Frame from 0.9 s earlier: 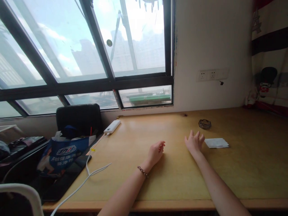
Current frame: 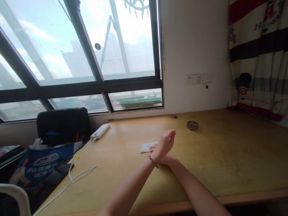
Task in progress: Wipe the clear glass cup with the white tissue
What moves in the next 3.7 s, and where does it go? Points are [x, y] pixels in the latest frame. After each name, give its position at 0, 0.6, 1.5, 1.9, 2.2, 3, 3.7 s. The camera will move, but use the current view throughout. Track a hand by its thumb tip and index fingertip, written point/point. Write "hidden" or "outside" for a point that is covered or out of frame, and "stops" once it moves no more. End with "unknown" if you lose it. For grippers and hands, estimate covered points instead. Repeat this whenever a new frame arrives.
white tissue: [149, 147] [148, 149] [142, 151] stops
clear glass cup: [192, 125] [192, 125] [165, 124] [126, 130] stops
left hand: [173, 135]/[177, 133] [196, 132]/[196, 124] [166, 128]/[166, 127] [127, 133]/[128, 132] [125, 134]/[126, 132] [125, 134]/[127, 132] [128, 133]/[128, 128]
right hand: [152, 152]/[150, 151] [148, 158]/[146, 158] [148, 159]/[144, 156] stops

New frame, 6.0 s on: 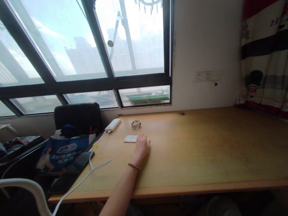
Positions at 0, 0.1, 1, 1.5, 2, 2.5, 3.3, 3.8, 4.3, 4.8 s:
white tissue: [131, 139] [132, 138] [132, 138] [132, 138] [132, 138] [163, 133] [169, 129] [167, 133] [169, 133] [170, 134]
left hand: [150, 140]/[148, 137] [155, 139]/[154, 135] [166, 132]/[168, 131] [167, 134]/[169, 134] [153, 133]/[150, 130] [164, 139]/[165, 137] [168, 136]/[169, 132] [162, 132]/[165, 135] [158, 132]/[159, 131] [140, 128]/[136, 124]

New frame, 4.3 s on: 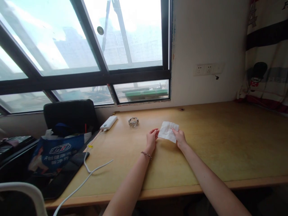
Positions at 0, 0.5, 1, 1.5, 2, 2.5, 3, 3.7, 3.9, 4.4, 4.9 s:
white tissue: [168, 131] [170, 132] [169, 133] [171, 126] [173, 129] [170, 135] [167, 129] [169, 136] stops
clear glass cup: [134, 122] [133, 121] [137, 122] [161, 123] [170, 125] [169, 130] [161, 129] [167, 132] stops
left hand: [157, 130]/[158, 129] [137, 126]/[133, 122] [140, 126]/[138, 124] [161, 130]/[160, 127] [167, 134]/[168, 132] [169, 135]/[166, 130] [162, 132]/[161, 132] [169, 137]/[166, 134] [166, 134]/[165, 134] stops

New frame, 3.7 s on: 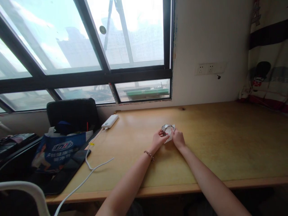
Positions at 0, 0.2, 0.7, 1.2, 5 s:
white tissue: [170, 135] [170, 134] [170, 133] [170, 135] [187, 148]
clear glass cup: [167, 131] [166, 132] [167, 131] [167, 132] [173, 141]

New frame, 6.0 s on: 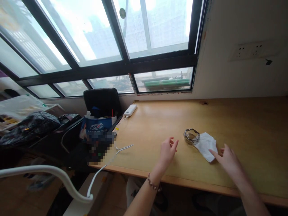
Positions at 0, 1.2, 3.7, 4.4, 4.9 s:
white tissue: [207, 146] [199, 136] hidden [197, 138] [204, 137]
clear glass cup: [192, 137] [196, 131] [195, 131] [192, 134] [199, 129]
left hand: [179, 141]/[176, 138] [197, 137]/[191, 125] [195, 135]/[196, 133] [189, 130]/[191, 138] [196, 136]/[196, 128]

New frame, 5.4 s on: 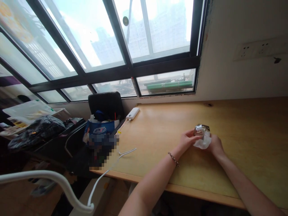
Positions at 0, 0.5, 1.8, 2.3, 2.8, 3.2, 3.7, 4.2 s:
white tissue: [208, 140] [205, 139] hidden [203, 142] [207, 138] [205, 141] [202, 139] [205, 135]
clear glass cup: [202, 133] [200, 136] [200, 135] [199, 133] [203, 131] [202, 132] [200, 135] [208, 131]
left hand: [203, 139]/[202, 130] [194, 131]/[199, 133] [191, 130]/[202, 134] [191, 129]/[200, 136] [203, 138]/[204, 140] [204, 138]/[204, 136] [193, 130]/[199, 134] [209, 144]/[206, 141]

